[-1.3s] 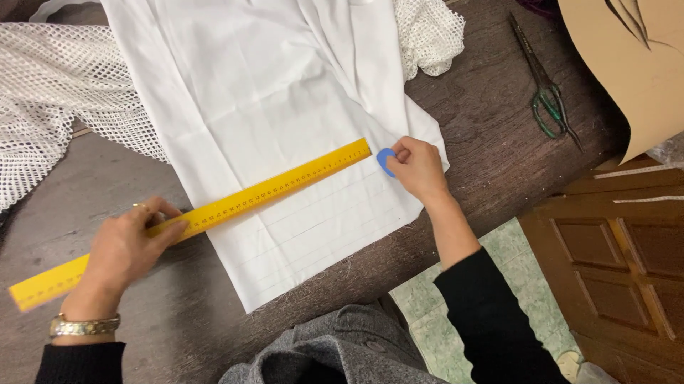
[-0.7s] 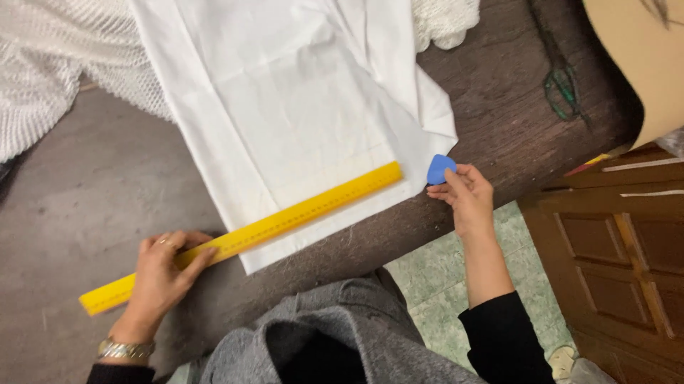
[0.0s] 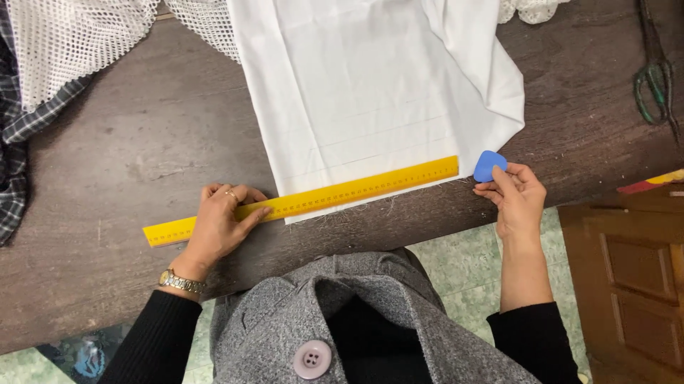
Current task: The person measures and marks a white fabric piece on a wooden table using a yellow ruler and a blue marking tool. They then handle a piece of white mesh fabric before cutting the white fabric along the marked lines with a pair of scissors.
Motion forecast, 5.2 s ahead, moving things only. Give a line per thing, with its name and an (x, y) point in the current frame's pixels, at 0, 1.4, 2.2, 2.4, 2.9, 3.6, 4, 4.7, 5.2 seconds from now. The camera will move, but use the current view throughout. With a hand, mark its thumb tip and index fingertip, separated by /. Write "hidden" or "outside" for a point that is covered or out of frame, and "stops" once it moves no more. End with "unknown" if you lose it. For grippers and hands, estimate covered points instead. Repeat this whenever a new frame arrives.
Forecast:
yellow ruler: (302, 203) (286, 207) outside (412, 70) (472, 210) (473, 212) (471, 210) (475, 210) (463, 203)
blue tailor's chalk: (489, 166) (475, 170) (475, 159) (447, 167) (475, 233) (479, 235) (479, 235) (494, 220) (457, 85)
left hand: (269, 210)/(264, 202) (267, 211)/(262, 207) (380, 130)/(371, 108) (450, 187)/(444, 172) (436, 128)/(438, 99) (435, 135)/(438, 107) (435, 136)/(438, 108) (436, 137)/(437, 108) (443, 159)/(437, 107)
right hand: (497, 169)/(501, 167) (475, 168)/(480, 177) (476, 165)/(477, 156) (453, 173)/(455, 163) (478, 238)/(479, 238) (481, 239)/(482, 239) (481, 239)/(481, 239) (495, 225)/(497, 225) (459, 90)/(462, 90)

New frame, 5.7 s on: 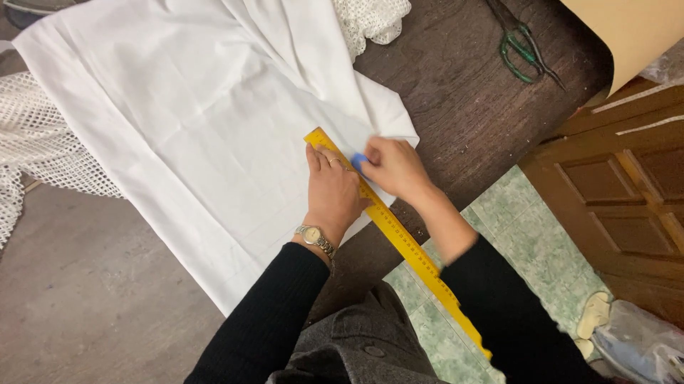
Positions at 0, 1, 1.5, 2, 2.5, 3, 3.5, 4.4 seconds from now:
yellow ruler: (400, 239) (318, 273) (83, 296) (74, 356) outside outside stops
blue tailor's chalk: (359, 162) (377, 264) (444, 112) (430, 108) (428, 110) stops
white mesh fabric piece: (37, 139) (37, 139) (37, 139) (37, 139) (37, 139) (37, 139) (37, 139) outside
left hand: (373, 204)/(339, 163) (302, 243)/(281, 243) outside outside (26, 335)/(19, 327) (125, 214)/(114, 213) (98, 246)/(89, 244) (25, 184)/(24, 180)
right hand: (365, 164)/(367, 162) (384, 266)/(385, 262) (451, 110)/(457, 112) (442, 104)/(444, 102) (383, 87)/(385, 84) (391, 135)/(390, 134) (413, 157)/(411, 159) (363, 146)/(362, 147)

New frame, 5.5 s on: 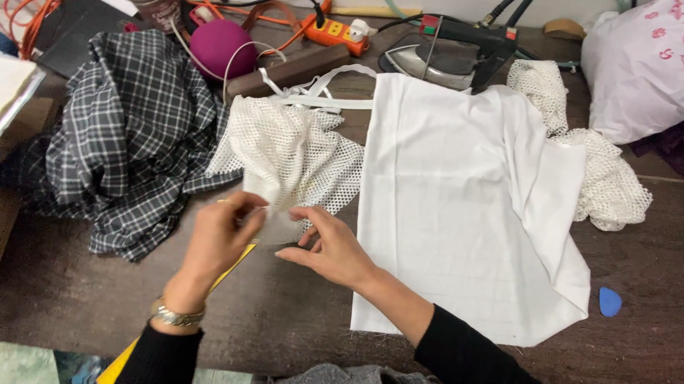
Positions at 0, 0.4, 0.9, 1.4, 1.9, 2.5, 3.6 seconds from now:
left hand: (262, 216)/(262, 205) (301, 209)/(297, 203) (310, 214)/(307, 210) (314, 194)/(312, 188) (334, 188)/(331, 176) (324, 203)/(328, 180) (311, 195)/(317, 176)
right hand: (282, 253)/(292, 212) (288, 238)/(297, 204) (338, 213)/(329, 205) (352, 201)/(348, 185) (313, 221)/(332, 204) (327, 219)/(332, 204) (349, 204)/(343, 201)

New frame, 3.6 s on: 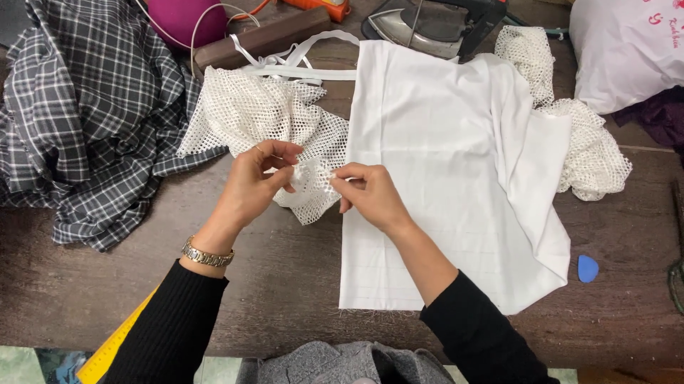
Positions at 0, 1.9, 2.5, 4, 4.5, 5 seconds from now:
white mesh fabric piece: (273, 128) outside outside outside (172, 362) (64, 321)
left hand: (292, 174)/(297, 153) outside outside unknown
right hand: (333, 182)/(326, 178) outside outside outside (307, 265)/(294, 254) (303, 144)/(288, 135)

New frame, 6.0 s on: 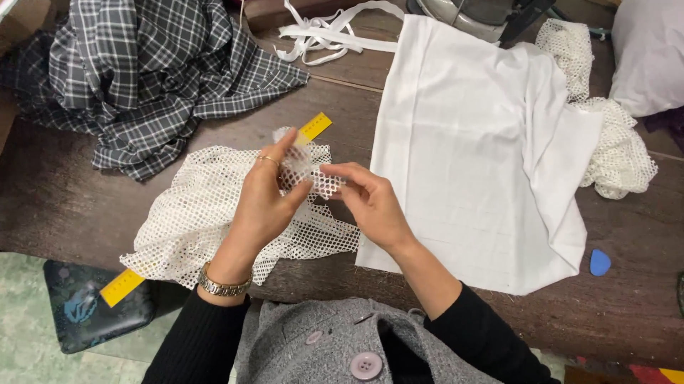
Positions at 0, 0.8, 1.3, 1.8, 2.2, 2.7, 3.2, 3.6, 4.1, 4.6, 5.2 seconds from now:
white mesh fabric piece: (219, 213) (216, 208) (231, 201) (257, 214) (214, 215) (213, 216) (210, 209) (236, 233) outside outside outside
left hand: (307, 187)/(293, 134) (311, 212)/(341, 171) (288, 214)/(282, 207) (271, 163)/(273, 164) (306, 198)/(310, 192) (301, 201)/(311, 192) (292, 196)/(300, 190) (150, 223)/(161, 222) unknown
right hand: (338, 186)/(321, 165) (323, 214)/(317, 206) (342, 194)/(340, 185) (314, 207)/(308, 192) (316, 196)/(315, 192) (313, 202)/(313, 198) (305, 212)/(302, 198) (293, 242)/(283, 220) outside outside outside

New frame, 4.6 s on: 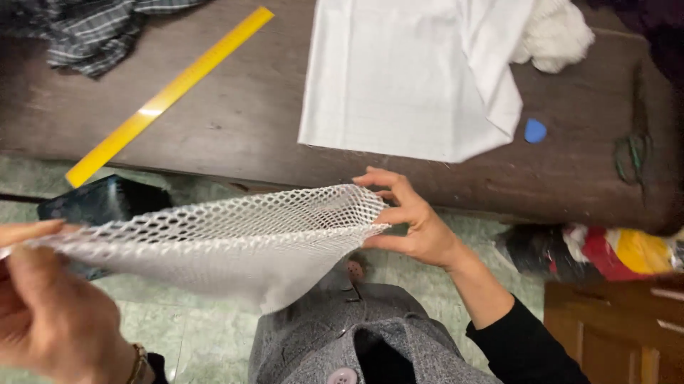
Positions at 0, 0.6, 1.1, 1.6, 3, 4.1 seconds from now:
white mesh fabric piece: (235, 243) (325, 202) (347, 204) (362, 190) (358, 193) (363, 186)
left hand: (23, 239)/(62, 237) (207, 163)/(211, 162) (242, 174)/(245, 172) (293, 152)/(288, 155) (294, 156)/(285, 162) (303, 153)/(297, 155)
right hand: (364, 245)/(360, 231) (451, 195)/(453, 184) (459, 208)/(461, 196) (443, 175)/(448, 176) (445, 166)/(448, 172) (438, 166)/(442, 169)

